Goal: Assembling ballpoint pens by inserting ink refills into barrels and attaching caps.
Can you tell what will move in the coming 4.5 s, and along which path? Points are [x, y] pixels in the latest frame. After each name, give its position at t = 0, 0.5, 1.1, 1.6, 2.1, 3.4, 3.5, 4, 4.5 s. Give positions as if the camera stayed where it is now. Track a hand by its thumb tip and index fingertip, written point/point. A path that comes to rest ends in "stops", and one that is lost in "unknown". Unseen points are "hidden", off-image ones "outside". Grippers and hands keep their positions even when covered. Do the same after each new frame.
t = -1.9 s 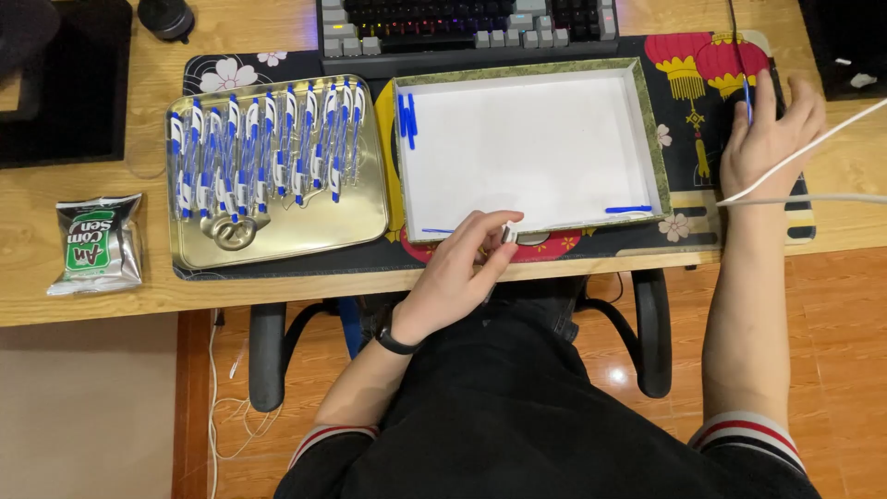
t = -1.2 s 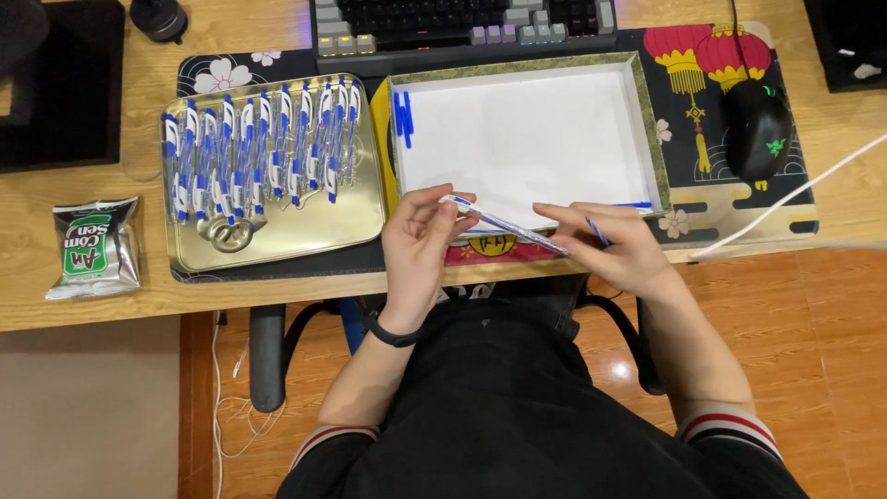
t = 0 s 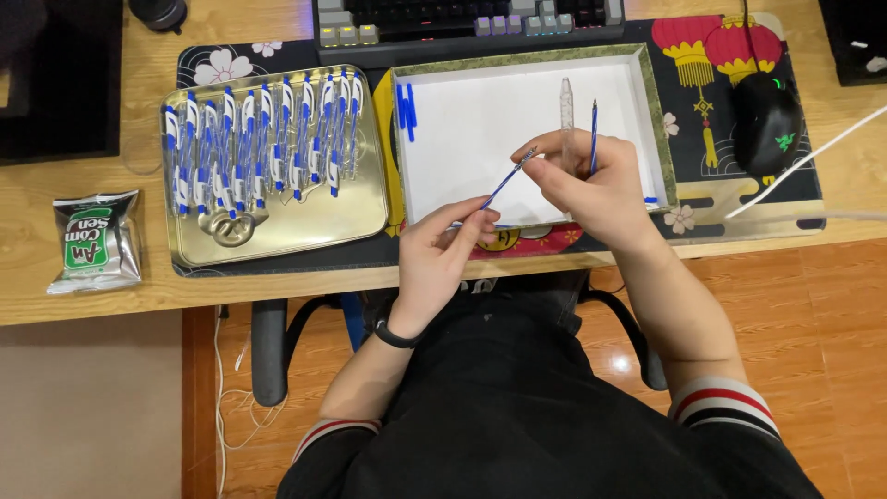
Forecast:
clear pen barrel with white clip: [567, 125] [674, 35] [615, 57] [625, 41] [568, 117] [638, 69] [623, 77] [636, 38] outside
thin blue ink refill: [504, 182] [458, 202] [468, 221] stops
blue ink refill with pointed tip: [593, 136] [670, 27] [611, 53] [622, 36] [586, 93] [639, 55] [623, 64] [631, 23] outside
left hand: [482, 217]/[490, 201] [430, 202]/[442, 193] [477, 239]/[461, 233] [474, 241]/[471, 218] [471, 238]/[460, 235] [472, 236]/[461, 236] [471, 235]/[460, 235] [461, 212]/[450, 209] [428, 217]/[406, 196]
right hand: [528, 162]/[553, 185] [667, 62]/[698, 78] [623, 83]/[641, 95] [628, 62]/[650, 82] [581, 133]/[587, 126] [639, 96]/[658, 107] [624, 95]/[632, 81] [644, 54]/[652, 72] [646, 8]/outside

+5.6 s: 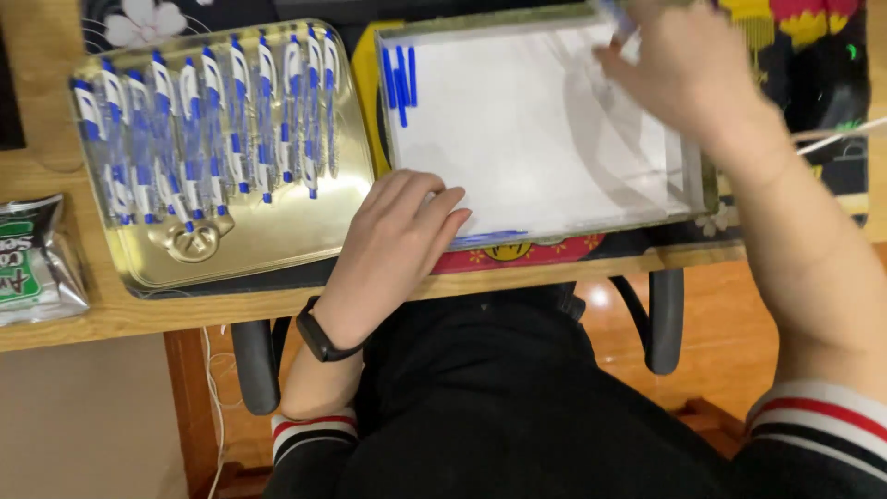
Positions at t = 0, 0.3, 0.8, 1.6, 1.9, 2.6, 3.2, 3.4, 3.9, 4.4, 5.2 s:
clear pen barrel with white clip: [645, 48] [631, 53] [604, 164] [592, 176] [592, 176] [592, 176] [597, 179] [601, 179] [603, 168] [596, 171] [587, 191]
blue ink refill with pointed tip: [641, 59] [629, 70] [626, 158] [802, 115] [793, 125] stops
black wired computer mouse: [829, 80] [829, 80] [829, 80] [817, 132] stops
left hand: [467, 212]/[460, 195] [472, 193]/[462, 162] [526, 212]/[531, 177] [549, 236]/[547, 214] [550, 239]/[547, 215] [547, 238]/[542, 217] [566, 196]/[574, 185] [559, 193]/[578, 195] [562, 191]/[589, 190] [551, 186]/[576, 188] [545, 186]/[569, 203]

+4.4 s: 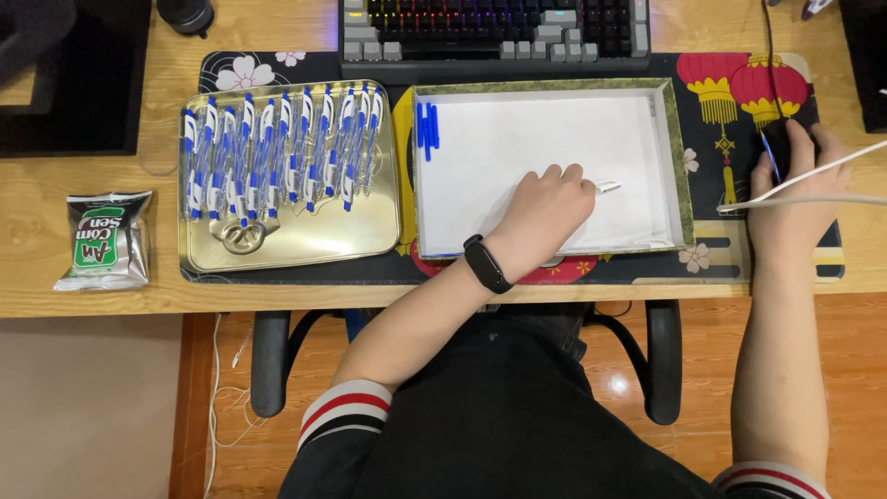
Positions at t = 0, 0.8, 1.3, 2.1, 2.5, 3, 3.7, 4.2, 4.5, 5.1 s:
clear pen barrel with white clip: [582, 191] [573, 208] [584, 221] [626, 238] [630, 244] [633, 243] [579, 189] [608, 235] stops
blue ink refill with pointed tip: [769, 155] [773, 153] [789, 152] [797, 152] [792, 148] [782, 149] stops
left hand: [541, 206]/[565, 208] [535, 205]/[557, 221] [558, 220]/[573, 221] [611, 233]/[606, 235] [625, 243]/[641, 240] [628, 237]/[634, 240] [563, 188]/[568, 185] [565, 229]/[554, 240] [581, 238]/[580, 241] [552, 232]/[563, 208]
right hand: [772, 154]/[791, 120] [772, 152]/[804, 119] [793, 137]/[816, 109] [800, 141]/[820, 116] [794, 143]/[818, 121] [766, 154]/[810, 123] [768, 149]/[804, 113] stops

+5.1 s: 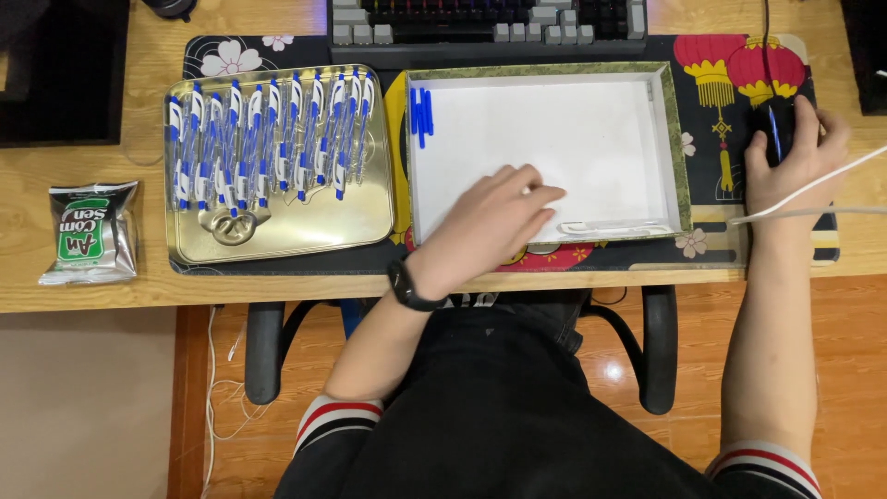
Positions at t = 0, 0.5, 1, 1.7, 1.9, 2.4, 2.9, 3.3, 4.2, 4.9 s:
blue and white ballpoint pen: [364, 128] [364, 128] [356, 129] [312, 170] [320, 141] [306, 105] [332, 153] [327, 156] [354, 174] [364, 191]
left hand: [547, 220]/[559, 195] [369, 180]/[357, 160] [343, 175]/[342, 173] [258, 163]/[264, 165] [266, 162]/[268, 161] [301, 167]/[261, 114] [326, 167]/[330, 137] [319, 160]/[327, 142] [354, 174]/[352, 160] [351, 177]/[361, 177]

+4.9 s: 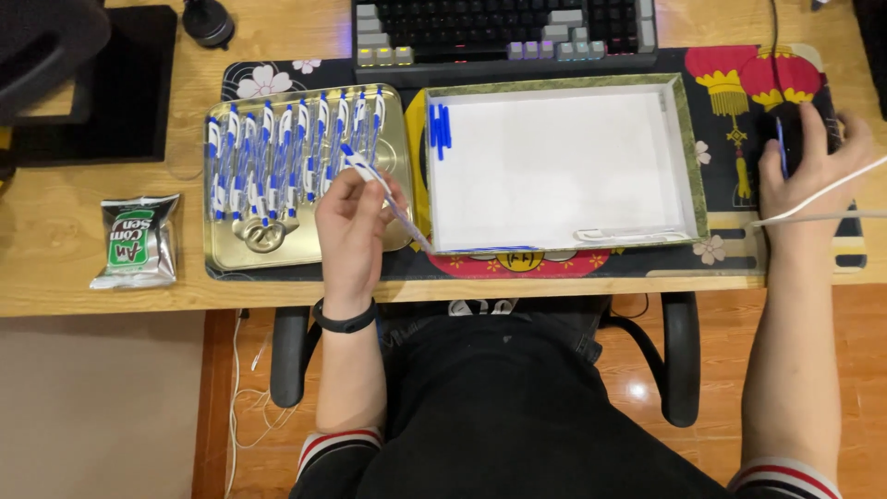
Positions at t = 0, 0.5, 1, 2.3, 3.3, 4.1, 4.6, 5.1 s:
blue ink refill with pointed tip: [780, 146] [772, 149] [786, 144] [781, 144] [780, 144] [791, 131] [789, 133] [819, 133]
blue and white ballpoint pen: [387, 198] [380, 202] [379, 197] [381, 196] [384, 198] [390, 193] [384, 192] [455, 215]
left hand: [375, 184]/[384, 185] [370, 182]/[383, 172] [366, 178]/[377, 171] [370, 174]/[382, 173] [371, 176]/[384, 174] [370, 176]/[370, 166] [377, 175]/[373, 150] [447, 202]/[457, 187]
right hand: [779, 140]/[805, 105] [772, 147]/[817, 102] [778, 138]/[795, 108] [778, 144]/[812, 106] [769, 148]/[806, 111] [781, 135]/[806, 100] [779, 134]/[805, 102] [817, 130]/[800, 111]

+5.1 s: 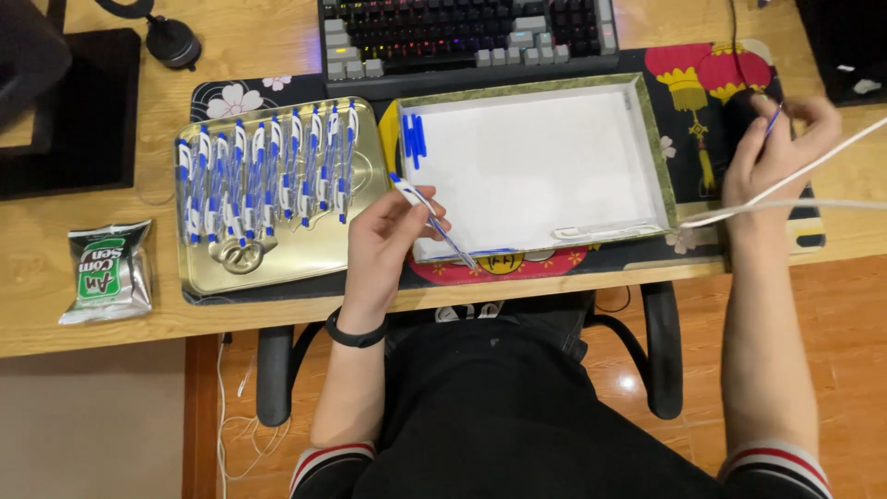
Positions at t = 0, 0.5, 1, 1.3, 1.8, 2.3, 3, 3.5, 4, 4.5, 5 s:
blue ink refill with pointed tip: [772, 122] [571, 253] [554, 279] [574, 252] [562, 218] [588, 155] [603, 75] [723, 127] [705, 122] [720, 121] [724, 123]
blue and white ballpoint pen: [434, 222] [488, 239] [481, 236] [498, 263] [493, 254] [535, 275] [529, 270] [541, 274] [534, 274] [524, 267] [513, 271]
blue pen plunger: hidden hidden hidden hidden [495, 232] [534, 184] [436, 134] stops
black wired computer mouse: [750, 136] [755, 141] [755, 141] [755, 141] [755, 141] [755, 141] [755, 141] [735, 122] [714, 119] [728, 125] [728, 130]
left hand: [425, 209]/[434, 194] [483, 236]/[483, 218] [477, 235]/[474, 215] [507, 271]/[500, 247] [508, 259]/[494, 236] [534, 281]/[538, 271] [527, 287]/[534, 272] [536, 291]/[543, 274] [529, 291]/[540, 272] [525, 276]/[533, 254] [513, 260]/[515, 228]
right hand: [769, 119]/[753, 102] [526, 243]/[505, 234] [512, 255]/[495, 248] [533, 246]/[505, 264] [539, 219]/[512, 223] [533, 166]/[522, 166] [588, 80]/[583, 98] [720, 122]/[740, 90] [699, 124]/[718, 90] [715, 123]/[742, 84] [714, 132]/[742, 91]

